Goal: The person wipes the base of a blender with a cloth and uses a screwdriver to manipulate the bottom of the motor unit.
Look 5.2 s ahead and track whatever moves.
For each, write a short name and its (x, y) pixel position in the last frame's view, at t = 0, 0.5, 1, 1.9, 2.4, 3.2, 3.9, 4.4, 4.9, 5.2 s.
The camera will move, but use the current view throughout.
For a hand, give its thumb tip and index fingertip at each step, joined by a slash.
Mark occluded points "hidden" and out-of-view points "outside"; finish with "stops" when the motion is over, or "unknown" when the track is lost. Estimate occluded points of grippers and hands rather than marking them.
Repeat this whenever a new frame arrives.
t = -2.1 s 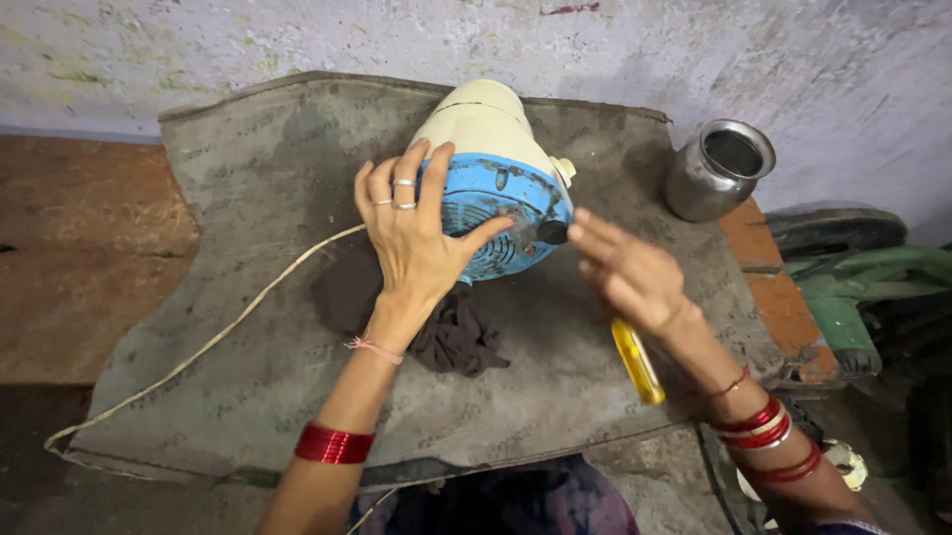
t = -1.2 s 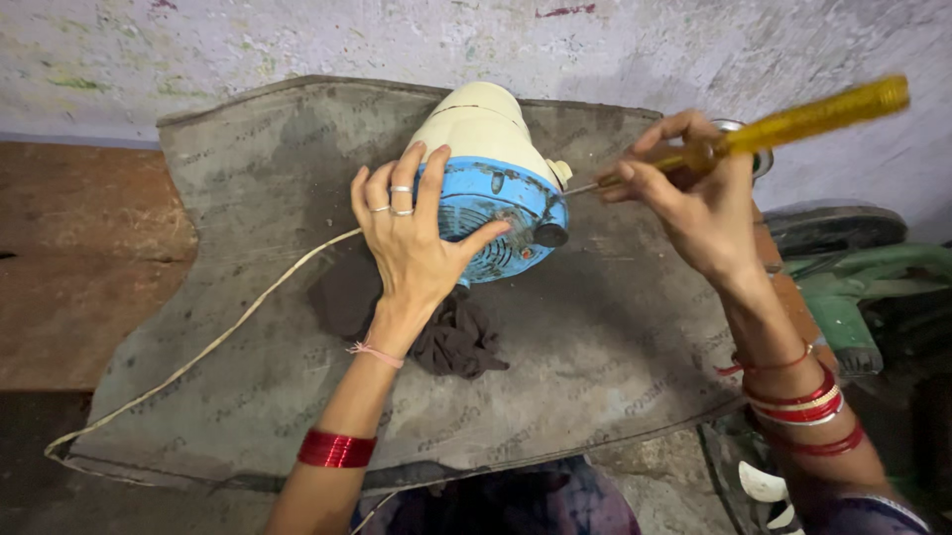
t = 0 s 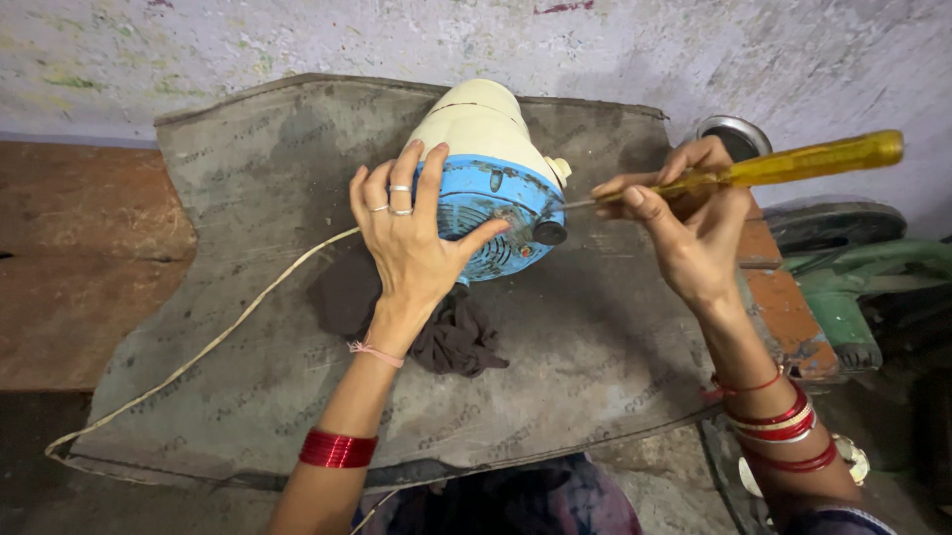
yellow-handled screwdriver: (720, 178) (714, 190) (686, 222) (616, 311) (615, 315) (623, 318) (620, 315) (619, 315) (615, 314) (611, 313)
left hand: (508, 223)/(441, 150) (499, 216)/(437, 144) (525, 254)/(527, 251) (443, 202)/(408, 155) (445, 207)/(409, 157) (444, 210)/(412, 162) stops
right hand: (641, 179)/(669, 172) (643, 191)/(674, 178) (592, 243)/(606, 215) (577, 247)/(585, 250) (583, 252)/(590, 258) (582, 250)/(593, 259) (579, 255)/(590, 258) (579, 257)/(589, 257) stops

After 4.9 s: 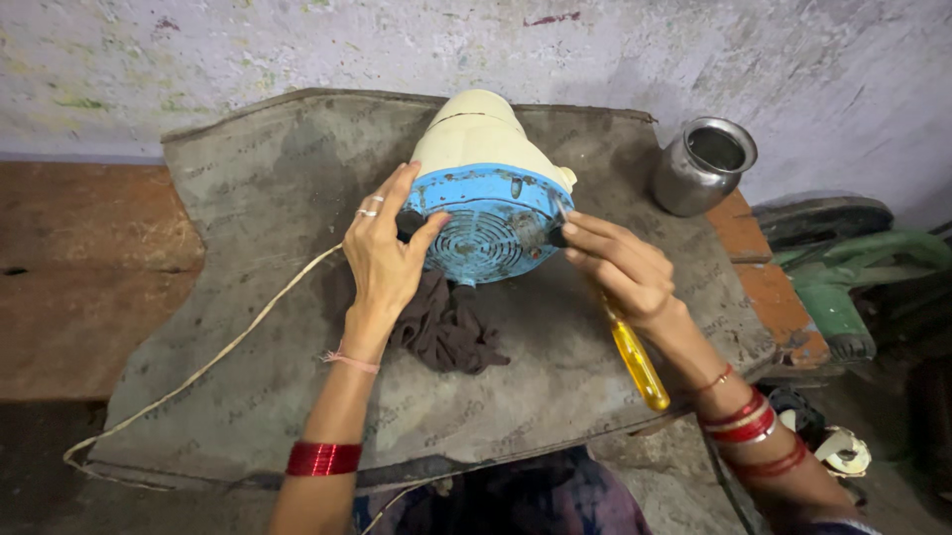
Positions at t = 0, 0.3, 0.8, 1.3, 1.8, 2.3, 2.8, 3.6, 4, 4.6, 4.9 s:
yellow-handled screwdriver: (608, 308) (605, 307) (620, 306) (607, 295) (602, 298) (601, 296) (590, 298) (584, 295) (651, 282) (649, 251) (617, 254)
right hand: (568, 251)/(575, 249) (569, 250)/(577, 249) (577, 240)/(583, 246) (564, 239)/(570, 240) (559, 238)/(571, 240) (558, 235)/(565, 236) (555, 233)/(561, 240) (550, 233)/(561, 235) (589, 215)/(600, 215) (591, 188)/(596, 190) (560, 201)/(564, 198)

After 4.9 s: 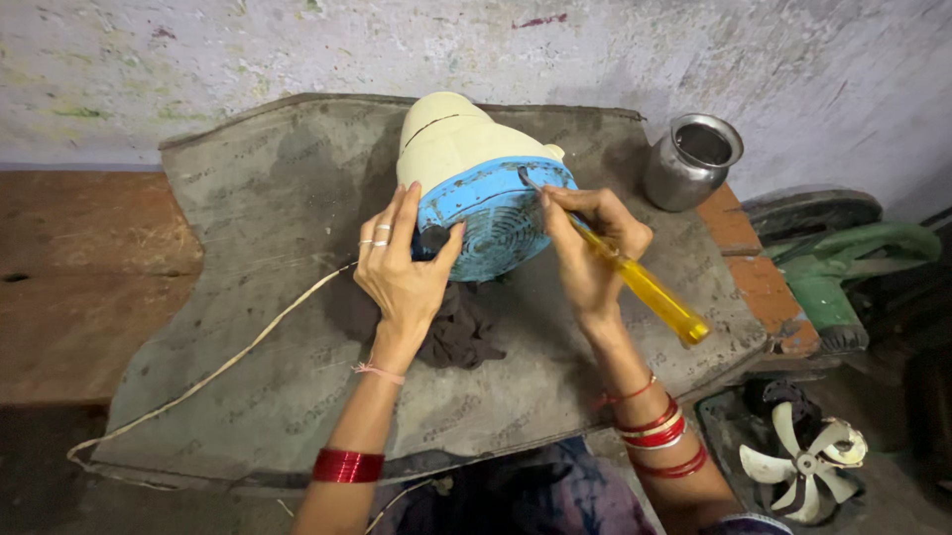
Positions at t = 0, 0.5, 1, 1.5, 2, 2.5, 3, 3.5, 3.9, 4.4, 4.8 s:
yellow-handled screwdriver: (610, 254) (631, 268) (590, 272) (531, 288) (541, 317) (659, 279) (596, 281) (556, 293) (531, 307) (557, 280) (571, 276)
left hand: (457, 224)/(415, 184) (455, 226)/(415, 185) (459, 229)/(415, 184) (455, 235)/(422, 184) (460, 235)/(423, 185) (443, 228)/(418, 187) (453, 234)/(422, 186) (451, 234)/(424, 187) (456, 234)/(432, 186) stops
right hand: (554, 204)/(558, 201) (590, 198)/(595, 203) (545, 202)/(553, 203) (484, 230)/(494, 224) (501, 254)/(510, 253) (622, 214)/(633, 207) (537, 219)/(547, 213) (515, 231)/(520, 227) (487, 247)/(495, 236) (503, 221)/(505, 214) (517, 211)/(519, 207)

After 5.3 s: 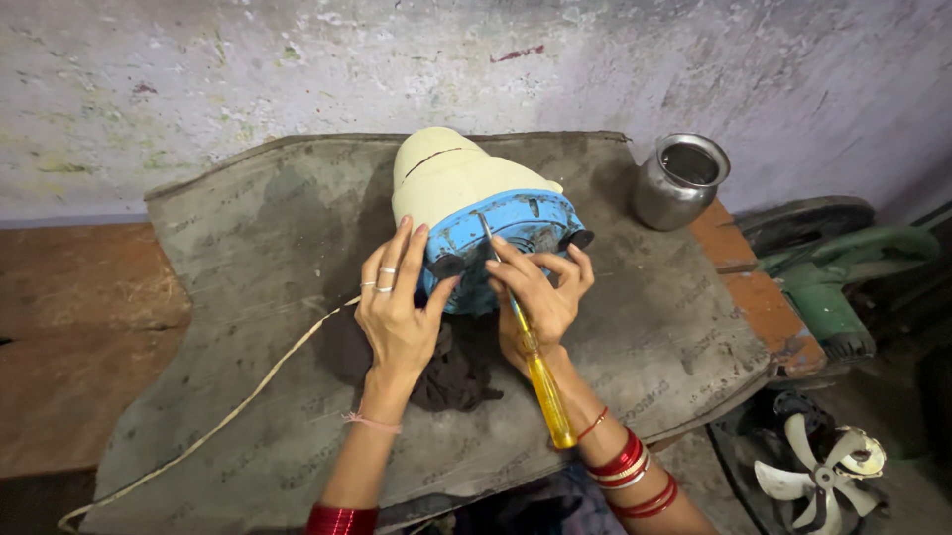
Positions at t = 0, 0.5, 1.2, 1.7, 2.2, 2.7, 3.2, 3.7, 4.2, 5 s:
yellow-handled screwdriver: (527, 339) (538, 333) (532, 332) (527, 334) (528, 331) (539, 324) (533, 349) (529, 337) (523, 337) (542, 326)

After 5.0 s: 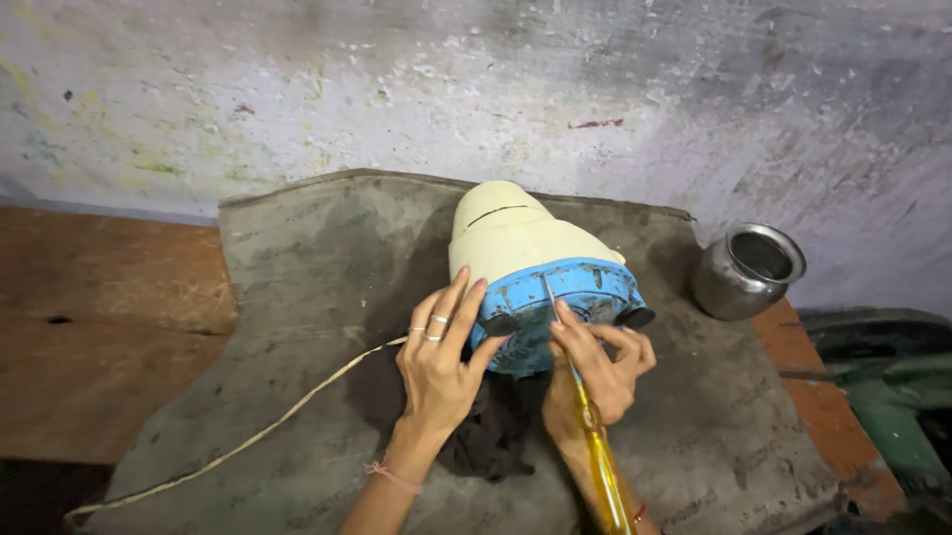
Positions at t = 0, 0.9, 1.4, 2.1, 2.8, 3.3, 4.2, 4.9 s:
cream and blue blender motor base: (533, 276) (534, 285) (534, 282) (534, 287) (536, 290) (532, 290) (535, 293) (540, 296)
yellow-handled screwdriver: (588, 412) (569, 421) (580, 418) (580, 418) (632, 408) (603, 426) (606, 361) (603, 370)
left hand: (501, 337)/(480, 283) (502, 339)/(481, 288) (502, 342)/(480, 290) (501, 344)/(479, 294) (501, 345)/(479, 293) (499, 345)/(479, 295) (496, 353)/(472, 294) (502, 356)/(472, 298)
right hand: (542, 338)/(549, 326) (536, 343)/(545, 331) (534, 346)/(544, 334) (541, 345)/(545, 334) (569, 333)/(575, 324) (548, 355)/(550, 348) (617, 368)/(635, 379) (632, 377)/(645, 387)

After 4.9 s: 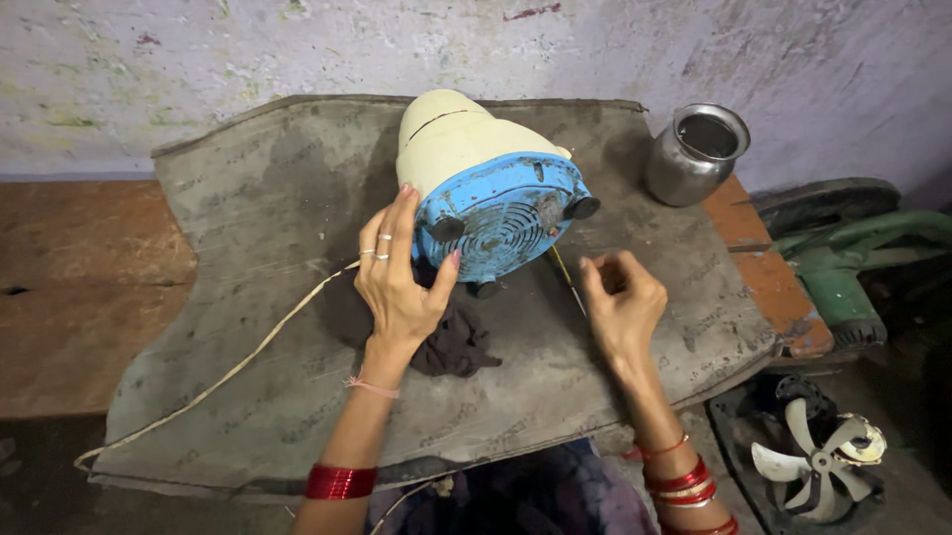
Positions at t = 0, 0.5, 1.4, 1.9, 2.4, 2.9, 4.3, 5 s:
yellow-handled screwdriver: (558, 259) (558, 259) (558, 259) (558, 259) (558, 259) (590, 231) (580, 295) (568, 314)
right hand: (586, 260)/(599, 268) (582, 264)/(592, 270) (576, 267)/(585, 270) (573, 269)/(580, 269) (549, 263)/(575, 249) (597, 247)/(599, 239) (537, 256)/(550, 256) (530, 255)/(541, 253)

